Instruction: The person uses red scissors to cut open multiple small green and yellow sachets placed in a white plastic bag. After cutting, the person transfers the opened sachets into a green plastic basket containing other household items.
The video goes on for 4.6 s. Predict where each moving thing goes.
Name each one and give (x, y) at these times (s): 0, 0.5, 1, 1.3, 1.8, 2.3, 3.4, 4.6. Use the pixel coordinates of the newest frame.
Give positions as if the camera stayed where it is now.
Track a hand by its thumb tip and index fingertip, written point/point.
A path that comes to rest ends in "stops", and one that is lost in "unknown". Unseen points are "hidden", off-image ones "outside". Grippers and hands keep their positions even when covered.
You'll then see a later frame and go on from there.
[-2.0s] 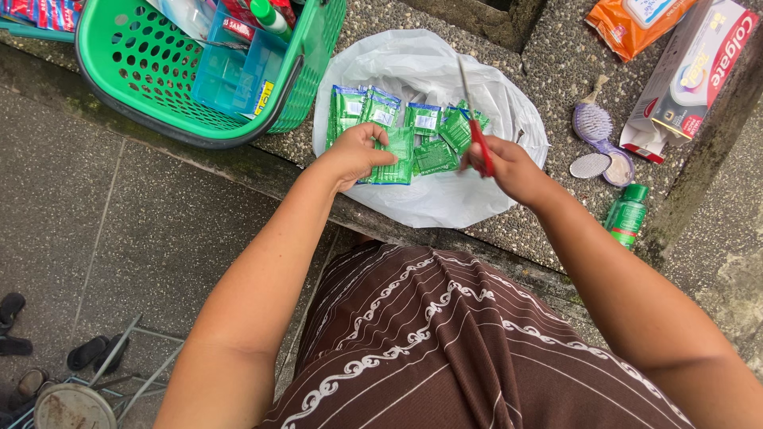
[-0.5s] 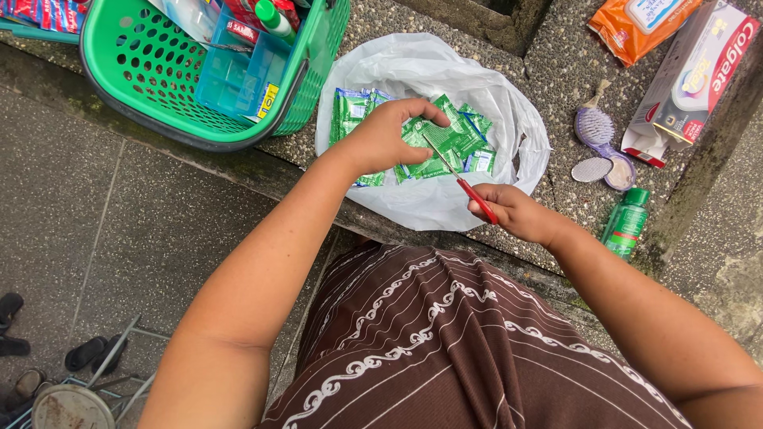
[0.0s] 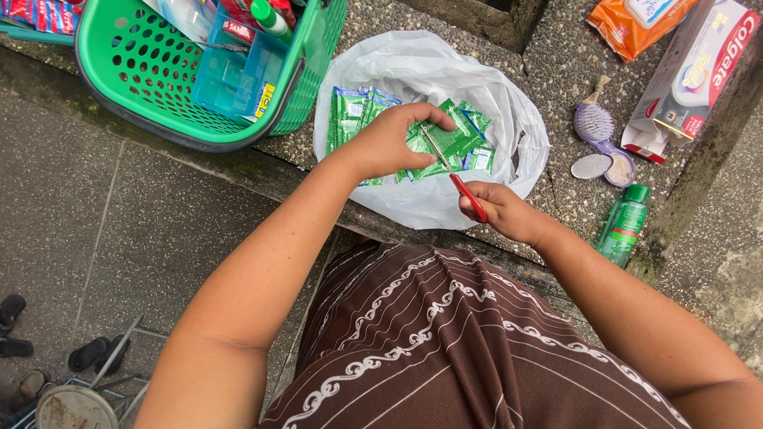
red-handled scissors: (454, 178) (474, 206) (485, 174) (452, 165) (439, 148) (479, 174) (471, 182) (501, 172)
short green sachet strip: (441, 133) (430, 128) (415, 137) (415, 137) (415, 137) hidden hidden hidden
green sachet strip: (379, 111) (379, 111) (379, 111) (379, 111) (375, 121) (403, 108) (430, 136) (430, 156)
left hand: (434, 165)/(452, 132) (432, 166)/(440, 97) (394, 112)/(396, 78) (371, 120)/(368, 93) (375, 128)/(358, 109) (399, 103)/(396, 81) (434, 152)/(456, 110) (441, 152)/(425, 130)
right hand: (461, 201)/(470, 215) (486, 222)/(493, 237) (490, 191)/(490, 217) (456, 181)/(461, 206) (438, 166)/(443, 189) (489, 190)/(490, 214) (481, 206)/(490, 218) (498, 190)/(497, 201)

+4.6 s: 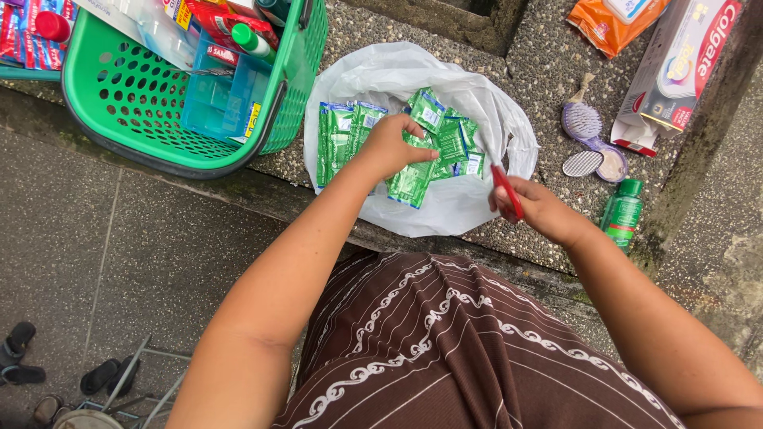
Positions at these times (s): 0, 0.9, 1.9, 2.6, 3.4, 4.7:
red-handled scissors: (497, 173) (511, 117) (506, 121) (462, 195) (453, 187) (468, 182)
green sachet strip: (415, 169) (448, 157) (447, 156) (434, 135) (432, 142) (408, 149)
left hand: (436, 157)/(418, 136) (409, 166)/(421, 143) (434, 161)/(432, 143) (421, 151)/(427, 124) (426, 160)/(439, 121) (374, 148)/(352, 111)
right hand: (495, 191)/(495, 201) (479, 152)/(498, 133) (476, 150)/(487, 137) (469, 214)/(471, 230) (459, 209)/(467, 225) (472, 201)/(481, 223)

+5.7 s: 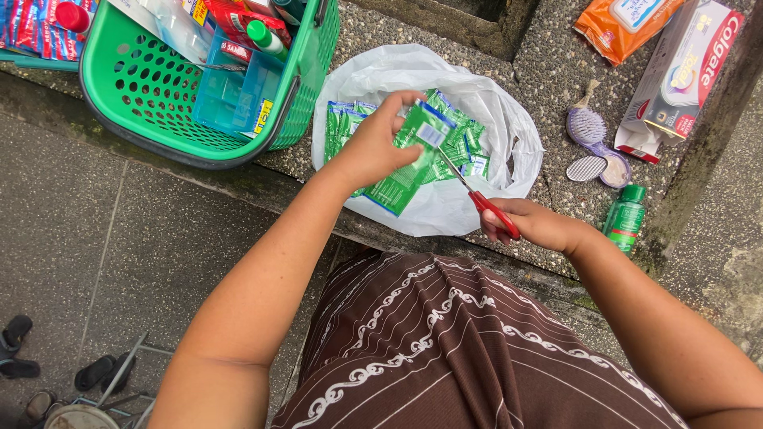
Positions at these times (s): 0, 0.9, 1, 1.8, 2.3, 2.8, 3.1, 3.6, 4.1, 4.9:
red-handled scissors: (473, 194) (470, 195) (470, 195) (462, 193) (483, 188) (489, 116) (493, 145) (463, 197) (460, 189) (466, 189)
green sachet strip: (410, 158) (421, 167) (421, 167) (428, 179) (408, 175) (442, 152) (414, 141) (425, 138) (429, 140) (438, 155)
left hand: (423, 150)/(423, 104) (440, 171)/(458, 133) (440, 171)/(459, 132) (443, 186)/(471, 142) (433, 167)/(415, 141) (443, 167)/(424, 125) (418, 149)/(396, 114) (424, 161)/(429, 125) (429, 164)/(439, 120) (451, 182)/(459, 100)
right hand: (484, 212)/(490, 233) (485, 216)/(490, 231) (485, 215)/(489, 232) (473, 217)/(480, 231) (483, 205)/(486, 220) (461, 149)/(481, 125) (479, 164)/(469, 173) (472, 216)/(474, 236) (468, 211)/(479, 229) (472, 213)/(478, 228)

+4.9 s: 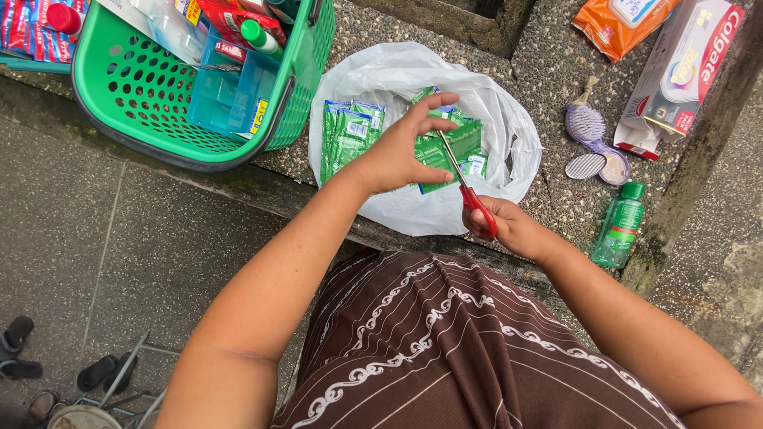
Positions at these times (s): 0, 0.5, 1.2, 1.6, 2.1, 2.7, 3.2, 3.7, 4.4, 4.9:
red-handled scissors: (465, 188) (477, 173) (471, 179) (465, 194) (461, 196) (460, 194) (462, 195) (465, 193) (485, 143) (472, 196)
green sachet strip: (436, 155) (419, 162) (419, 162) hidden hidden hidden hidden hidden hidden hidden
green, white and yellow sachet strip: (351, 145) (351, 145) (365, 146) (388, 169) (407, 175) (413, 178) (423, 182) (412, 189) (424, 150) (401, 148)
left hand: (450, 183)/(457, 100) (422, 150)/(421, 113) (369, 126)/(360, 104) (408, 152)/(409, 124) (425, 170)/(439, 124) (430, 176)/(449, 130) (438, 186)/(460, 142) (437, 187)/(454, 141) (412, 124)/(415, 142) (408, 157)/(408, 133)
right hand: (471, 212)/(477, 227) (480, 193)/(480, 215) (475, 202)/(481, 222) (478, 213)/(483, 233) (473, 218)/(480, 235) (471, 219)/(479, 232) (474, 219)/(481, 235) (475, 215)/(484, 233) (453, 156)/(479, 133) (465, 225)/(475, 218)

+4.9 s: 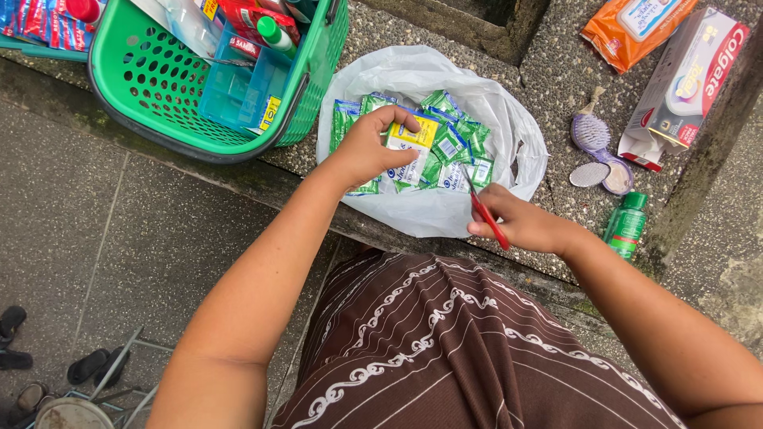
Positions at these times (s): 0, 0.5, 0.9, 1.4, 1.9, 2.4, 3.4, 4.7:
red-handled scissors: (476, 199) (470, 198) (470, 199) (467, 198) (490, 185) (477, 182) (484, 206) (467, 193)
green, white and yellow sachet strip: (409, 148) (438, 157) (439, 157) (447, 166) (450, 165) (437, 141) hidden hidden
green, white and yellow sachet strip: (373, 107) (373, 107) (373, 107) (373, 107) (373, 107) (383, 125) (444, 143) (472, 132)
left hand: (415, 157)/(415, 134) (433, 179)/(457, 144) (434, 178)/(459, 140) (446, 190)/(473, 142) (454, 180)/(461, 141) (373, 132)/(366, 107) (424, 158)/(433, 138) (442, 164)/(459, 113)
right hand: (468, 227)/(477, 222) (474, 224)/(482, 232) (472, 228)/(488, 234) (476, 226)/(483, 234) (493, 213)/(503, 231) (476, 209)/(487, 227) (485, 236)/(487, 236) (468, 219)/(479, 230)

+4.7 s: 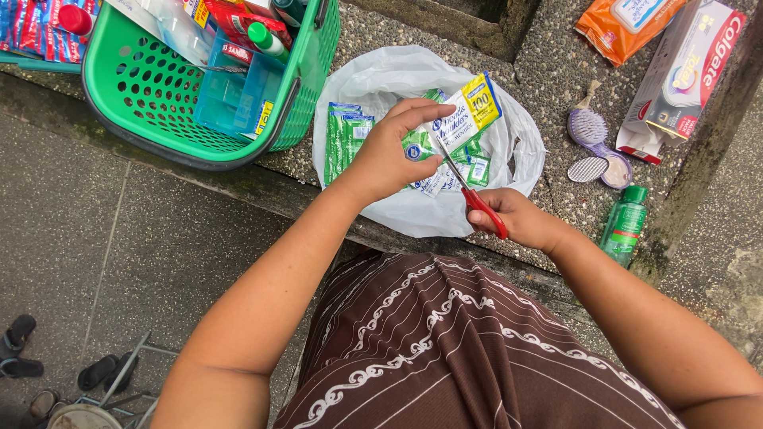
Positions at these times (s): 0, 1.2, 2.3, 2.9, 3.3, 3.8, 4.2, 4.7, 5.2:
red-handled scissors: (466, 189) (474, 189) (484, 192) (480, 188) (478, 188) (478, 197) (483, 192) (499, 195) (567, 224)
green, white and yellow sachet strip: (451, 126) (464, 139) (461, 133) (466, 141) (461, 142) (440, 145) (444, 138) stops
green sachet strip: (355, 141) (355, 141) (355, 141) (355, 141) (355, 141) (355, 141) (361, 158) (466, 133) (540, 168)
left hand: (438, 162)/(454, 110) (438, 177)/(469, 136) (459, 154)/(469, 126) (463, 165)/(479, 121) (460, 169)/(477, 126) (443, 171)/(456, 125) (350, 138)/(356, 121) (430, 120)/(441, 106) (502, 211)/(504, 178)
right hand: (467, 216)/(479, 227) (475, 218)/(490, 223) (488, 217)/(494, 228) (482, 216)/(489, 227) (480, 216)/(489, 227) (481, 219)/(490, 234) (481, 217)/(488, 232) (493, 218)/(491, 233) (554, 240)/(538, 257)

